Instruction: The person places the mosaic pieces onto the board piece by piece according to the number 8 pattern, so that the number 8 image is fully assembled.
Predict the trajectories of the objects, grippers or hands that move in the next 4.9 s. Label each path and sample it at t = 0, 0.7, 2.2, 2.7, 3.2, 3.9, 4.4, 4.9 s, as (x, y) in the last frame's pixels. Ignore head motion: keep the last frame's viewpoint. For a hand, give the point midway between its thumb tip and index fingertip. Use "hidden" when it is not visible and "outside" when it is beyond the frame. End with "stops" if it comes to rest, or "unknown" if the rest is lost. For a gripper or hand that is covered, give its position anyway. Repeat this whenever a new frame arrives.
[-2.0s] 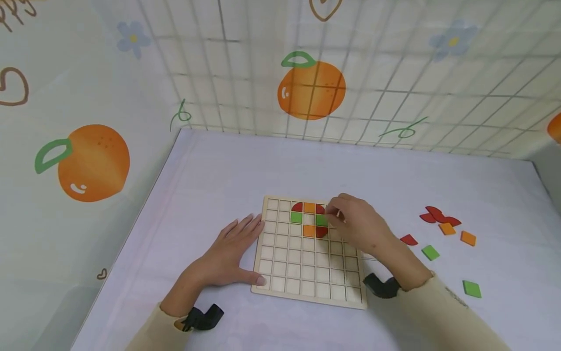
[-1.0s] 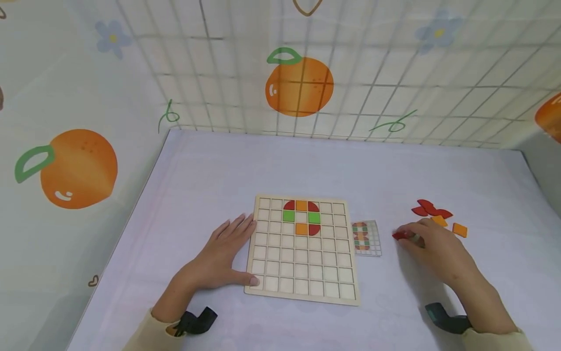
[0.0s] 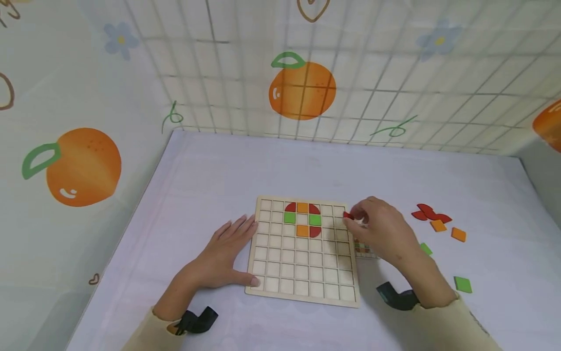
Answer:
red quarter-circle tile: (348, 215) (288, 227) (292, 232) stops
right hand: (362, 220) (307, 230) (434, 237) (461, 244) (458, 249) (455, 250) (479, 258) unknown

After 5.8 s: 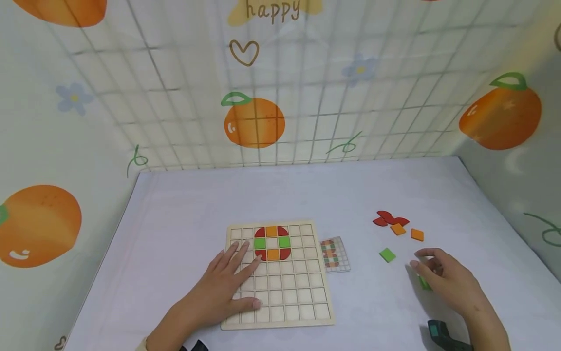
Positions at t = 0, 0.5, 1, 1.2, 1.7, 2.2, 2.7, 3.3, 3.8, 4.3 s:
orange square tile: (398, 229) (398, 229) (398, 229) (398, 229) (398, 229) (398, 229) (399, 228) (378, 227) (277, 261) (275, 267)
green square tile: (424, 283) (424, 283) (419, 273) (404, 267) (396, 263) (388, 264) stops
left hand: (278, 276) (256, 279) stops
right hand: (426, 253) (427, 263) (427, 269) (417, 264) (409, 259) (407, 243) (414, 230) (390, 227) (298, 255) (294, 259)

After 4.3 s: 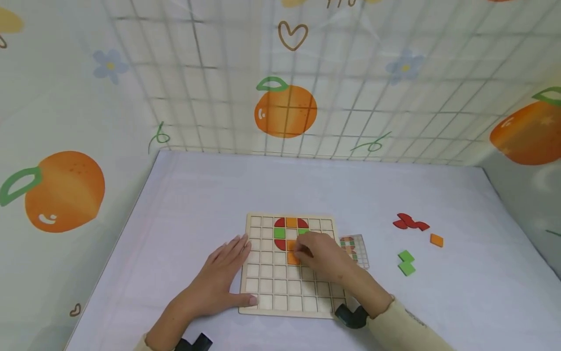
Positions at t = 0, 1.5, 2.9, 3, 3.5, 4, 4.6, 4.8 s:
red quarter-circle tile: (400, 224) hidden (305, 258) stops

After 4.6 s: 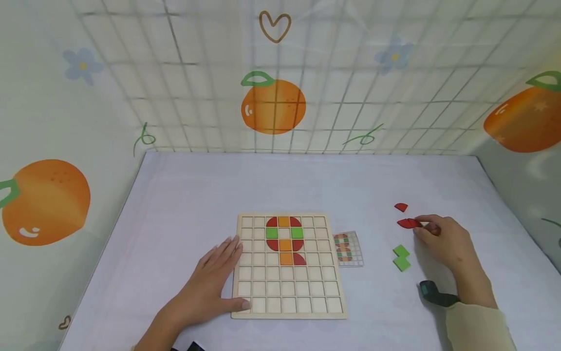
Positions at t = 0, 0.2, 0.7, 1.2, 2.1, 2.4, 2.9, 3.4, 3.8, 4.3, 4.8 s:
orange square tile: hidden hidden (417, 235) (376, 233) stops
green square tile: (401, 252) (401, 252) (401, 252) (401, 252) (380, 239) (306, 269) (302, 273) stops
right hand: (428, 224) (429, 226) (434, 236) (396, 231) (393, 234) (326, 261) (317, 265) (377, 232) (417, 223) (425, 231) (420, 232)

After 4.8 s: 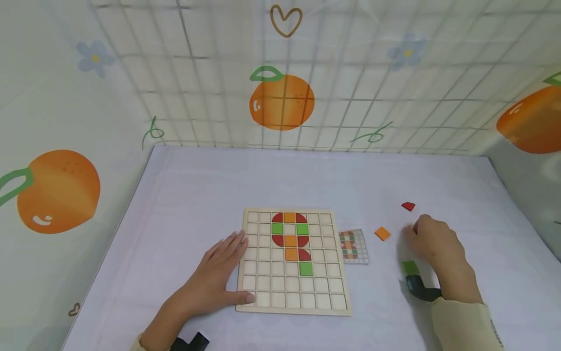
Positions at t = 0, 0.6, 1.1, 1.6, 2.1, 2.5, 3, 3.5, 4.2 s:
red quarter-circle tile: hidden (387, 229) (315, 252) (318, 255) (307, 283) stops
green square tile: (410, 267) (410, 267) (410, 267) (410, 267) (410, 267) (410, 267) (410, 267) (411, 261) (412, 255)
right hand: (426, 233) (403, 223) (334, 244) (332, 248) (323, 274) (322, 277) (322, 282) (377, 236) (423, 249)

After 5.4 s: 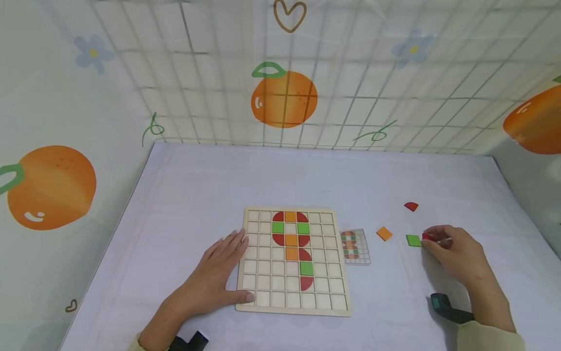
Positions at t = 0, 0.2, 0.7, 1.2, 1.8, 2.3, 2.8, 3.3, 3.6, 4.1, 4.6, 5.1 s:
red quarter-circle tile: (427, 237) (425, 237) (419, 237) (400, 236) (392, 271) (392, 271) (392, 271) (392, 271) (392, 271) (397, 267) (406, 258) (389, 247)
orange square tile: (384, 233) (384, 233) (384, 233) (380, 233) (376, 242) (310, 267) (291, 283) stops
green square tile: (414, 241) (413, 240) (410, 238) (393, 237) (384, 256) stops
right hand: (437, 235) (436, 233) (422, 235) (393, 233) (390, 241) (327, 261) (307, 277) (331, 264) (386, 246) (406, 264) (414, 245) (400, 240)

